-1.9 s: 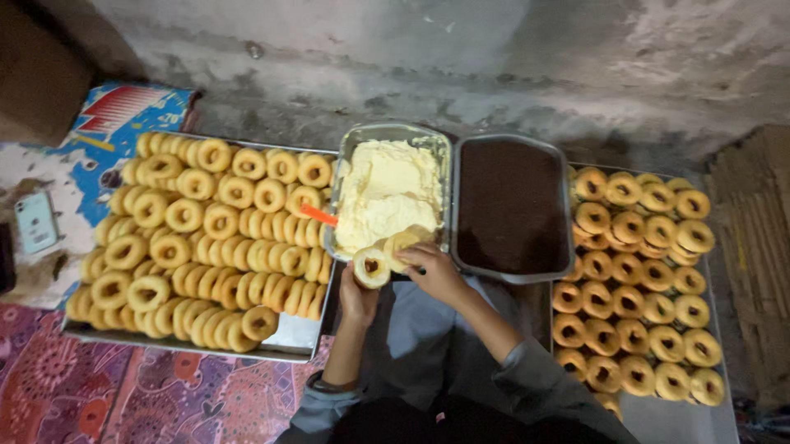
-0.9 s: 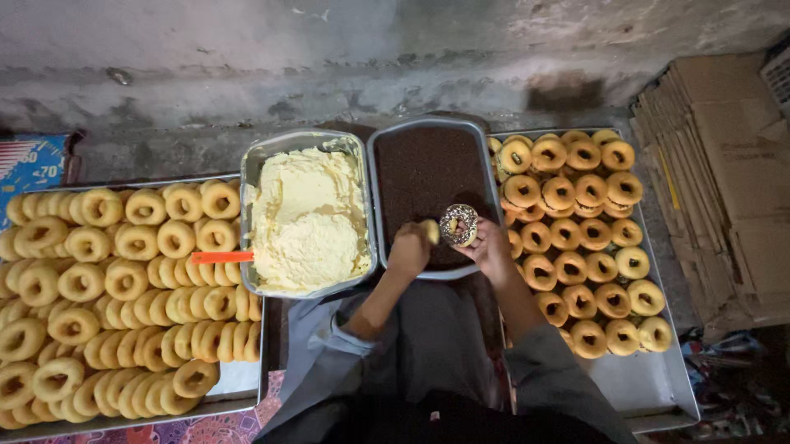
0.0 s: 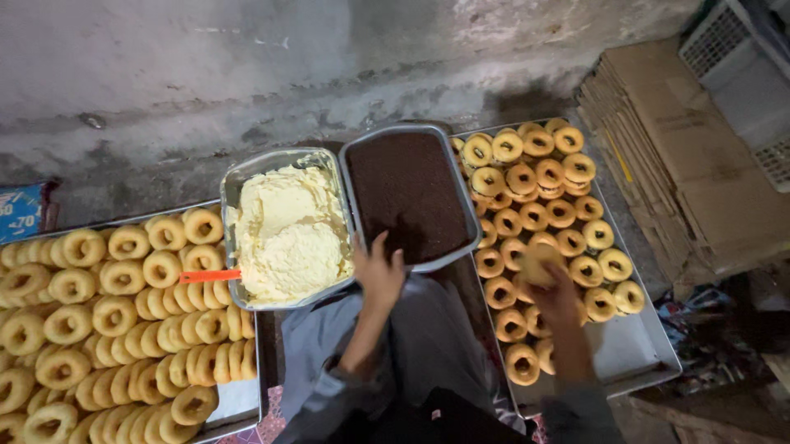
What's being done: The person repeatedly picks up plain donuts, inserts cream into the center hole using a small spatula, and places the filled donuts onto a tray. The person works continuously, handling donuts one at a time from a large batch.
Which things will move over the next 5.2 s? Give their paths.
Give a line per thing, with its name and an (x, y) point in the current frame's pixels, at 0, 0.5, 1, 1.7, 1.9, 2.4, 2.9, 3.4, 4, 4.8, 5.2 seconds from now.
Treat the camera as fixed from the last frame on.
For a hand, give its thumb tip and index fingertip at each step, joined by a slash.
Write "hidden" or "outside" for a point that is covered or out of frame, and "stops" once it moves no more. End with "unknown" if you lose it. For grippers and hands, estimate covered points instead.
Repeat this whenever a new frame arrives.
golden ring donut: (541, 264) (600, 350) (577, 352) stops
golden ring donut: (194, 405) (194, 405) (194, 405) (310, 354) (334, 328) (301, 258) (302, 256) (309, 252) (301, 303) (321, 287) (355, 287)
golden ring donut: (172, 422) (172, 422) (172, 422) (294, 391) (299, 372) (277, 341) (280, 323) (287, 315) (295, 319) (331, 315) (331, 308)
left hand: (399, 250)/(382, 230) (272, 348)/(264, 337) (158, 421)/(132, 443) (288, 379)/(285, 372) (285, 370)/(291, 347) (246, 339)/(280, 326) (266, 333)/(277, 311) (263, 321)/(283, 300) (274, 318)/(296, 297) (310, 312)/(328, 299) (311, 308)/(329, 295)
right hand: (552, 262)/(541, 256) (589, 347)/(599, 332) (556, 330)/(568, 323) (313, 397)/(293, 380) (329, 341)/(328, 325) (299, 279)/(289, 274) (306, 281)/(292, 268) (310, 274)/(300, 263) (306, 321)/(290, 305) (333, 297)/(322, 285) (368, 298)/(351, 288)

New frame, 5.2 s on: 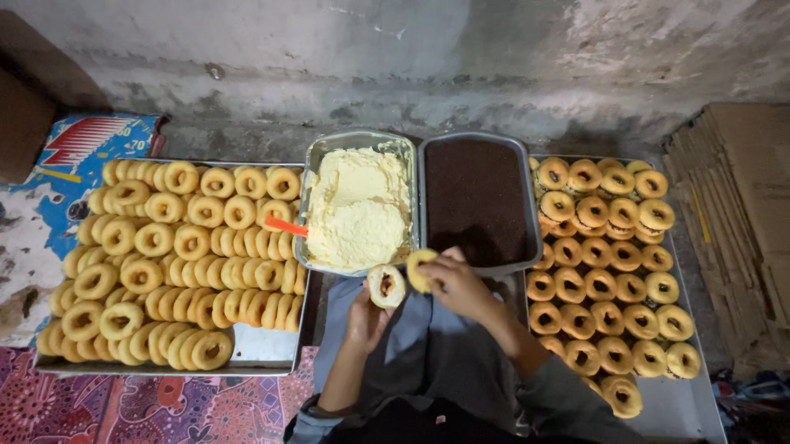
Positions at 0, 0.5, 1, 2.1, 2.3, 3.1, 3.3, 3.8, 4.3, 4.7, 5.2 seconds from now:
golden ring donut: (422, 269) (486, 236) (500, 230) (686, 404) (657, 404) stops
golden ring donut: (385, 286) (449, 256) (456, 234) hidden hidden hidden hidden hidden hidden hidden hidden
golden ring donut: (211, 350) (211, 350) (211, 350) (211, 350) (211, 350) (223, 340) (262, 336) (378, 307) (359, 239) (339, 265) (352, 254)
golden ring donut: (191, 350) (191, 350) (191, 350) (191, 350) (191, 350) (240, 346) (251, 344) (357, 325) (334, 308) (333, 293) (338, 292)
left hand: (367, 281)/(386, 274) (448, 257)/(446, 263) (444, 235)/(454, 233) (418, 244)/(404, 227) (356, 262)/(345, 247) (229, 339)/(193, 346) (259, 340)/(245, 346) (334, 325)/(340, 311) (304, 296)/(332, 291) (310, 290)/(328, 278) (317, 291)/(333, 275)
right hand: (427, 284)/(415, 270) (491, 237)/(490, 228) (506, 239)/(501, 224) (700, 394)/(698, 389) (646, 399)/(657, 390) (546, 335)/(557, 325) (441, 326)/(445, 307) (383, 316)/(381, 302) (358, 260)/(349, 247) (343, 285)/(333, 273) (353, 269)/(343, 262)

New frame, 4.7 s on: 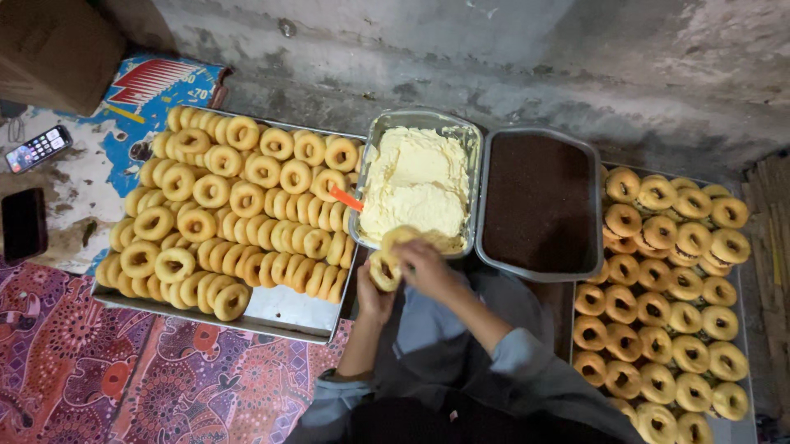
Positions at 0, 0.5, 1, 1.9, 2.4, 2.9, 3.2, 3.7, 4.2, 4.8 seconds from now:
golden ring donut: (400, 243) (414, 236) (421, 247) (477, 246) (480, 260) (563, 235) (565, 241) (551, 218) (763, 408) outside
golden ring donut: (384, 270) (391, 272) (399, 273) (440, 284) (467, 275) (533, 240) (532, 227) (550, 229) hidden hidden
left hand: (364, 263)/(382, 254) (373, 265)/(390, 252) (374, 265)/(394, 255) (407, 268)/(431, 261) (442, 265)/(461, 261) (517, 247)/(512, 238) (508, 223)/(515, 224) (521, 220)/(535, 215) (511, 247)/(503, 229) (398, 267)/(413, 258)
right hand: (403, 263)/(396, 250) (414, 249)/(407, 240) (418, 263)/(415, 248) (473, 262)/(474, 249) (485, 276)/(479, 261) (572, 236)/(570, 229) (576, 244)/(573, 229) (570, 223)/(586, 209) (774, 422)/(770, 407) (735, 442)/(735, 440)

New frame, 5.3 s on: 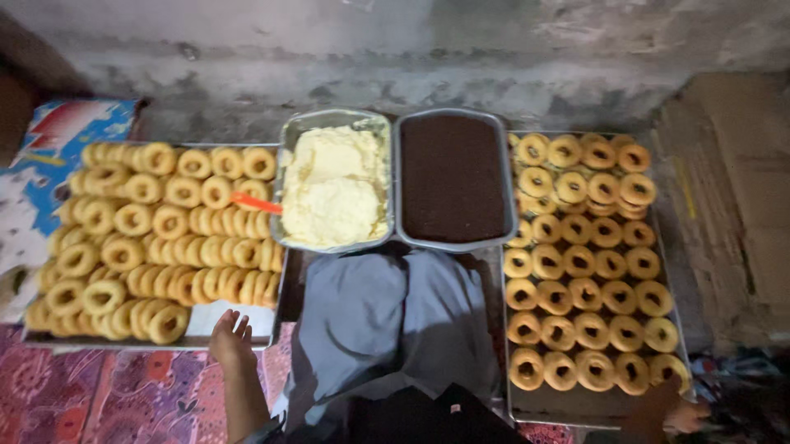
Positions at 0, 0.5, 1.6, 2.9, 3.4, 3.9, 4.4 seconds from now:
orange spatula: (258, 203) (258, 203) (258, 203) (314, 198) (370, 217) (395, 224) (379, 232)
golden ring donut: (168, 324) (161, 324) (331, 324) (391, 291) (391, 310) (378, 315) (375, 329)
golden ring donut: (151, 319) (144, 322) (318, 324) (382, 297) (376, 316) (360, 317) (358, 328)
left hand: (225, 315)/(229, 307) (173, 317)/(111, 334) (310, 307)/(338, 299) (393, 292)/(392, 276) (380, 309)/(391, 293) (358, 310)/(385, 303) (369, 314)/(391, 316)
right hand: (674, 380)/(697, 387) (579, 309)/(600, 307) (345, 322)/(339, 306) (326, 186)/(331, 186) (381, 233)/(380, 224) (405, 243)/(396, 225) (383, 244)/(379, 239)

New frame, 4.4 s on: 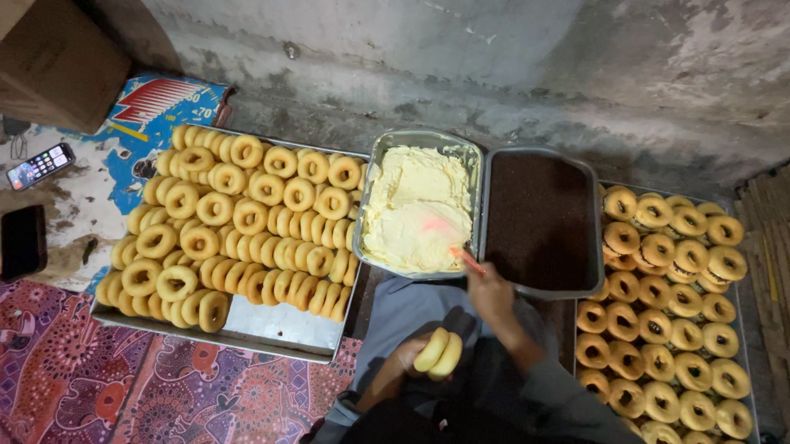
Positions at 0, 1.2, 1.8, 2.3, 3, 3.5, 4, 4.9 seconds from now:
orange spatula: (464, 257) (362, 216) stops
golden ring donut: (447, 355) (440, 323) (448, 334) (444, 319) (391, 280) (386, 267) (404, 241) (427, 234)
golden ring donut: (431, 350) (431, 325) (402, 306) (396, 303) (376, 288) (377, 289) (387, 287) (390, 283)
left hand: (439, 337)/(459, 343) (439, 320)/(442, 307) (381, 287)/(395, 287) (374, 285)/(387, 283) (362, 279)/(383, 269) (357, 279)/(379, 267) (363, 283)/(381, 271) (364, 281)/(384, 268)
right hand: (466, 269)/(464, 264) (370, 234)/(371, 194) (437, 349)/(435, 288) (441, 334)/(432, 285) (399, 307)/(391, 284) (397, 285)/(386, 274) (400, 269)/(399, 256) (420, 254)/(415, 245)

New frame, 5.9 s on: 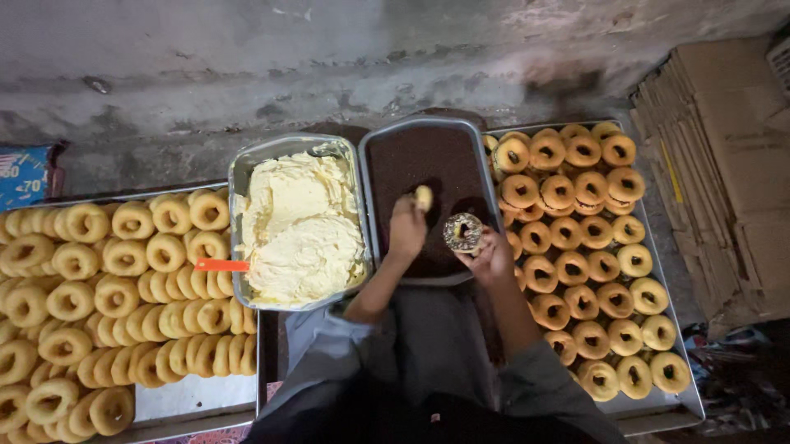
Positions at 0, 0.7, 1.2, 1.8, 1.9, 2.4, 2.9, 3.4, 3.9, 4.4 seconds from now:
golden ring donut: (463, 232) (478, 221) (524, 230) (517, 231) stops
golden ring donut: (423, 199) (460, 226) hidden hidden hidden hidden hidden hidden hidden hidden
golden ring donut: (111, 411) (111, 411) (111, 411) (111, 411) (111, 411) (111, 411) (111, 411) (102, 405) (99, 404) (268, 335)
golden ring donut: (84, 416) (84, 416) (84, 416) (84, 416) (84, 416) (84, 416) (84, 416) (84, 416) (76, 414) (269, 358)
left hand: (418, 205)/(414, 196) (438, 227)/(445, 223) (363, 315)/(384, 306) (346, 313)/(373, 305) (346, 314)/(373, 306) (352, 314)/(377, 307) (352, 326)/(364, 324) (120, 392)/(84, 409) (123, 385)/(79, 393) (263, 360)/(246, 342)
right hand: (485, 235)/(479, 225) (478, 235)/(482, 218) (532, 227)/(532, 223) (405, 167)/(408, 153) (389, 182)/(391, 170) (446, 195)/(451, 188) (433, 240)/(436, 236) (431, 232)/(435, 233) (433, 255)/(433, 248) (338, 325)/(344, 294)

